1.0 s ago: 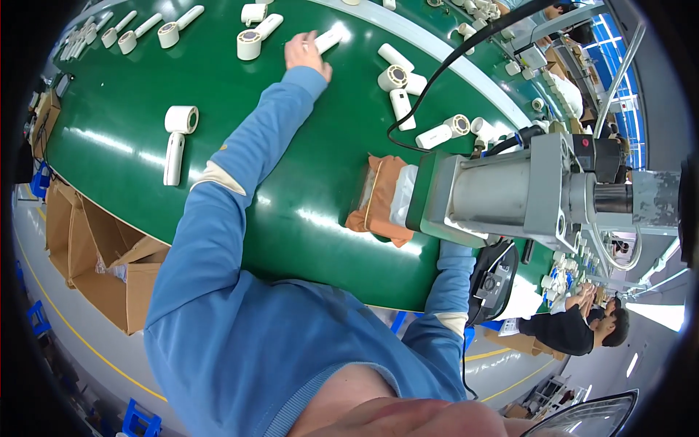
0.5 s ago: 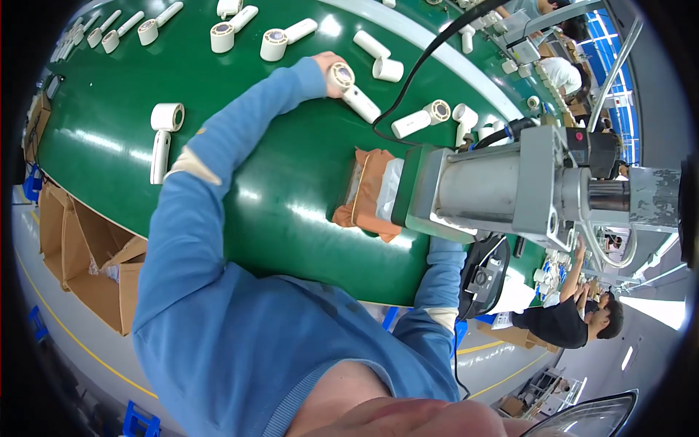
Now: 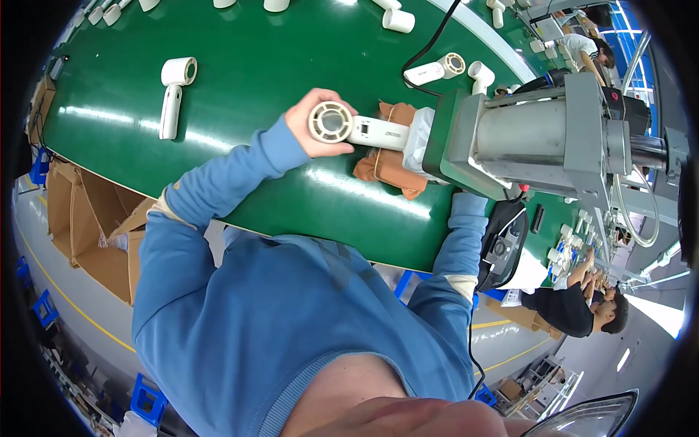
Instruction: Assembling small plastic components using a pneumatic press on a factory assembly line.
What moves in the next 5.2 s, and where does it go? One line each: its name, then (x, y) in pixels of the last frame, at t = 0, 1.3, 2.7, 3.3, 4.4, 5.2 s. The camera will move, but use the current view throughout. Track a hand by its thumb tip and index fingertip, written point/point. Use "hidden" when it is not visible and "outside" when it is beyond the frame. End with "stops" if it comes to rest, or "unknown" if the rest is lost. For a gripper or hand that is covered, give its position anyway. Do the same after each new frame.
white handheld fan: (356, 128) outside stops
white handheld fan: (395, 15) outside (372, 135) outside outside outside
white handheld fan: (435, 70) (435, 70) (435, 70) (435, 70) (324, 80) (374, 133)
left hand: (345, 150)/(340, 105) (361, 12)/outside (353, 149)/(376, 95) (336, 18)/outside (301, 93)/(297, 60) (356, 147)/(373, 117)
right hand: (501, 155)/(487, 131) (460, 166)/(480, 155) (499, 159)/(483, 136) (501, 175)/(494, 157) (498, 155)/(487, 134) (499, 169)/(488, 146)

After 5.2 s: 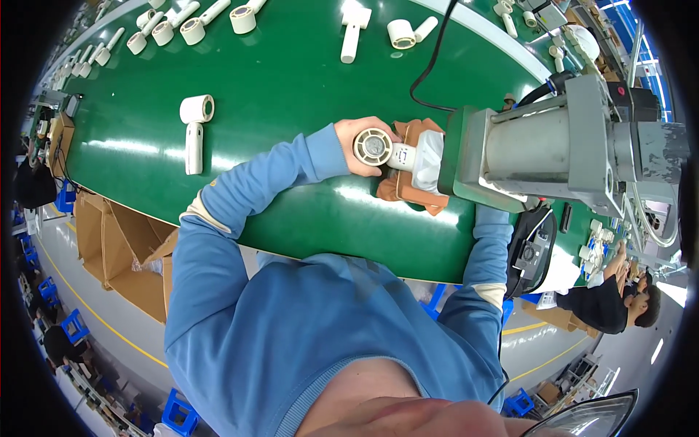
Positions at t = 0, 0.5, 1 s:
white handheld fan: (388, 151) (290, 0) outside
white handheld fan: (353, 32) (353, 32) (332, 28)
left hand: (375, 164)/(387, 133) (316, 6)/outside (325, 29)/(336, 3)
right hand: (522, 170)/(509, 148) (526, 181)/(517, 155) (530, 186)/(519, 155)

